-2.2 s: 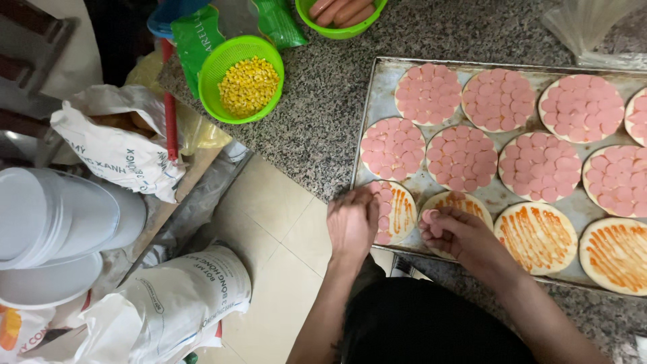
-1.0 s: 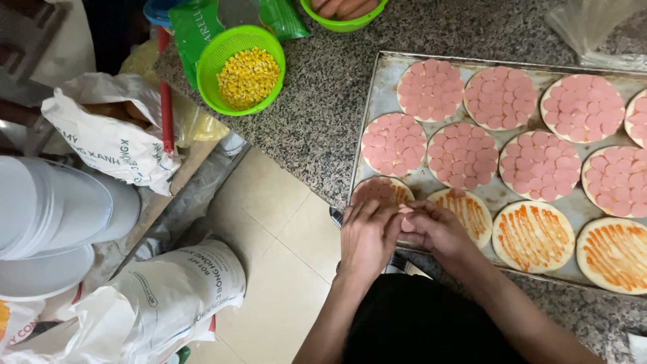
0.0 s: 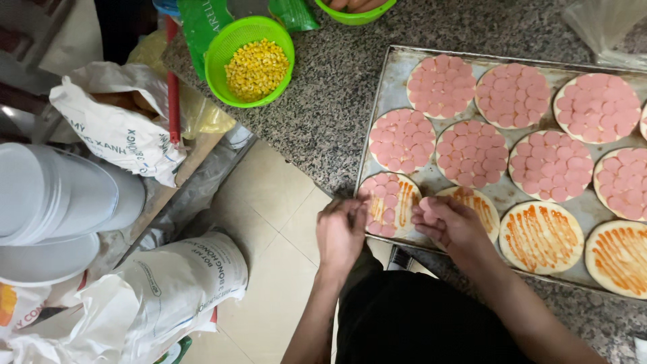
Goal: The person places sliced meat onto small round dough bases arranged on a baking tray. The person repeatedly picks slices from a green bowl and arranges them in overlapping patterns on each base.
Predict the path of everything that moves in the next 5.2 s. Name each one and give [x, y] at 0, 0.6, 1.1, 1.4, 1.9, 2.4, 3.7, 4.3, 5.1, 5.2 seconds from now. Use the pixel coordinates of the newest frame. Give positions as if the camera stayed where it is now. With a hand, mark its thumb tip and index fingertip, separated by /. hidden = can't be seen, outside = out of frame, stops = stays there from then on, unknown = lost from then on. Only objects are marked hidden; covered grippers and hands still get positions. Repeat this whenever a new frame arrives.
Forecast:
handful of pink sausage slices: [429, 212] [419, 216] [403, 227] [413, 227] [414, 226] [407, 226] stops
left hand: [366, 206]/[364, 207] [377, 203]/[371, 199] [394, 219]/[389, 217] [370, 211]/[368, 221] [378, 217]/[370, 214] [408, 228]/[400, 223] [403, 219]/[404, 218] [399, 224]/[392, 230] [399, 222]/[398, 219] [399, 223]/[397, 221]
right hand: [427, 199]/[422, 204] [418, 204]/[416, 208] [402, 219]/[396, 216] [411, 221]/[400, 215] [416, 214]/[403, 212] [411, 214]/[404, 206] [401, 213]/[400, 218] stops

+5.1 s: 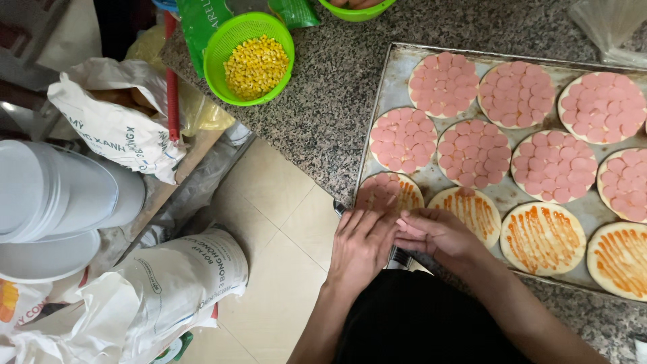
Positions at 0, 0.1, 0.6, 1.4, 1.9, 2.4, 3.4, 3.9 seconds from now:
handful of pink sausage slices: [404, 222] [405, 222] [408, 218] [421, 215] [410, 210] [400, 215] [410, 211] [436, 209]
left hand: [396, 223]/[395, 220] [396, 224]/[394, 222] [406, 225]/[397, 226] [358, 198]/[361, 198] [371, 195]/[364, 196] [385, 213]/[382, 212] [380, 209]/[372, 212] [404, 196]/[405, 195]
right hand: [398, 211]/[398, 221] [399, 212]/[397, 220] [408, 204]/[406, 216] [421, 196]/[413, 208] [408, 211]/[406, 203] [398, 211]/[394, 207] [409, 212]/[406, 204] [431, 206]/[424, 204]

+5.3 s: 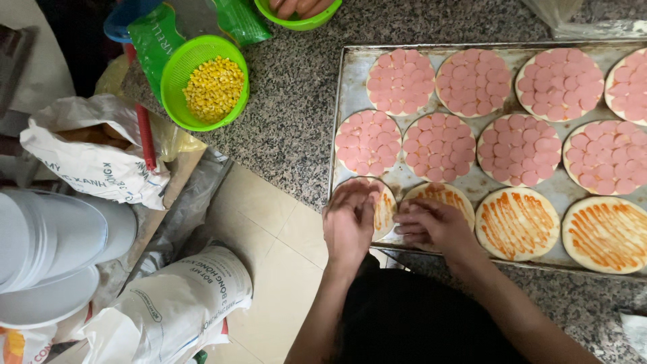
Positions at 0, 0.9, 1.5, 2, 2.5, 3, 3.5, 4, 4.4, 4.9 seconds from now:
handful of pink sausage slices: hidden hidden hidden outside outside outside [457, 230] [426, 235] [431, 230] [432, 230]
left hand: [374, 196]/[374, 191] [389, 199]/[384, 195] [422, 218]/[411, 214] [434, 222]/[423, 229] [441, 227]/[428, 233] [458, 230]/[453, 234] [464, 228]/[462, 212] [392, 228]/[387, 226] [397, 211]/[394, 211] [390, 208]/[382, 202]
right hand: [406, 210]/[403, 205] [447, 199]/[440, 194] outside outside outside outside [456, 224]/[448, 210] [419, 222]/[417, 224] [426, 224]/[424, 222] [426, 221]/[424, 223]

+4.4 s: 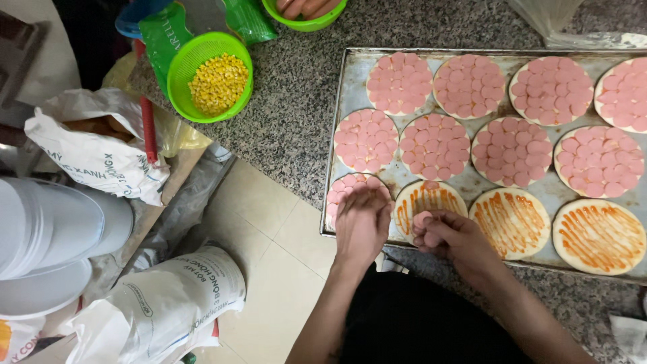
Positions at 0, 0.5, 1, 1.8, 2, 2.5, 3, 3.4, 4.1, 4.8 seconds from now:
handful of pink sausage slices: [426, 227] [427, 227] [418, 227] [423, 235] [424, 235] [419, 231] [406, 240] [411, 239] [409, 232] [412, 231]
left hand: [393, 205]/[389, 206] [386, 203]/[378, 197] [401, 211]/[399, 204] [384, 224]/[385, 223] [370, 215]/[366, 215] [382, 214]/[373, 210] [388, 227]/[385, 224] [376, 227]/[372, 227] [377, 220]/[369, 224] [405, 235]/[403, 231]
right hand: [421, 220]/[419, 219] [421, 217]/[419, 221] [423, 207]/[415, 217] [411, 213]/[412, 222] [414, 212]/[415, 218] [416, 216]/[413, 217] [401, 225]/[394, 223] [411, 218]/[402, 221] [411, 218]/[405, 213] [409, 217]/[402, 212]

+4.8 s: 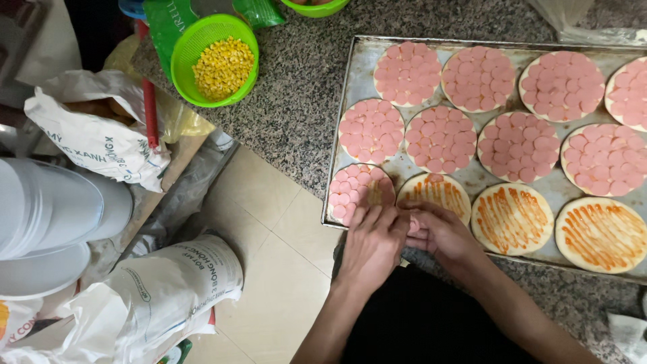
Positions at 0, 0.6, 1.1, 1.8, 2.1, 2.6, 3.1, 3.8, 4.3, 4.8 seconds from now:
handful of pink sausage slices: [413, 225] [421, 214] [413, 207] [411, 218] [412, 219] [408, 213] [407, 211] [409, 217] [411, 216] [402, 240]
left hand: [407, 228]/[406, 224] [359, 193]/[355, 197] [374, 182]/[368, 167] [401, 212]/[407, 205] [400, 221]/[398, 223] [378, 194]/[380, 196] [373, 195]/[369, 191] [362, 200]/[359, 204] [372, 204]/[365, 196] [399, 239]/[397, 228]
right hand: [411, 211]/[403, 206] [414, 208]/[413, 202] [410, 211]/[407, 197] [409, 206]/[405, 208] [411, 207]/[407, 209] [412, 207]/[412, 207] [412, 208]/[411, 204] [404, 211]/[399, 210] [409, 216]/[405, 208] [402, 238]/[400, 225]

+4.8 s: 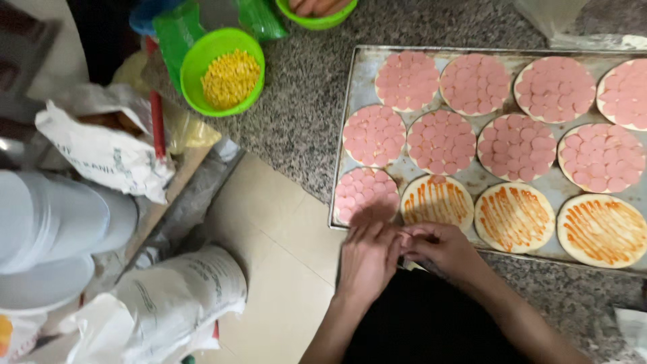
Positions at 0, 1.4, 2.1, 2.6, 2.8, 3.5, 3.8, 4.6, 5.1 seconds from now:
handful of pink sausage slices: [406, 240] [487, 221] [481, 207] [471, 211] [469, 211] [471, 213] [467, 221] [468, 217] [457, 221]
left hand: [404, 236]/[402, 226] [429, 209]/[421, 219] [440, 184]/[431, 188] [439, 187]/[428, 188] [436, 185]/[426, 186] [460, 191]/[449, 191] [455, 211]/[449, 211] [439, 199]/[429, 200] [458, 221]/[450, 219]
right hand: [406, 238]/[403, 226] [495, 223]/[486, 214] [482, 205]/[478, 200] [476, 205]/[468, 205] [476, 204]/[466, 202] [478, 204]/[465, 203] [468, 212]/[454, 208] [477, 208]/[467, 210] [467, 219]/[453, 215]

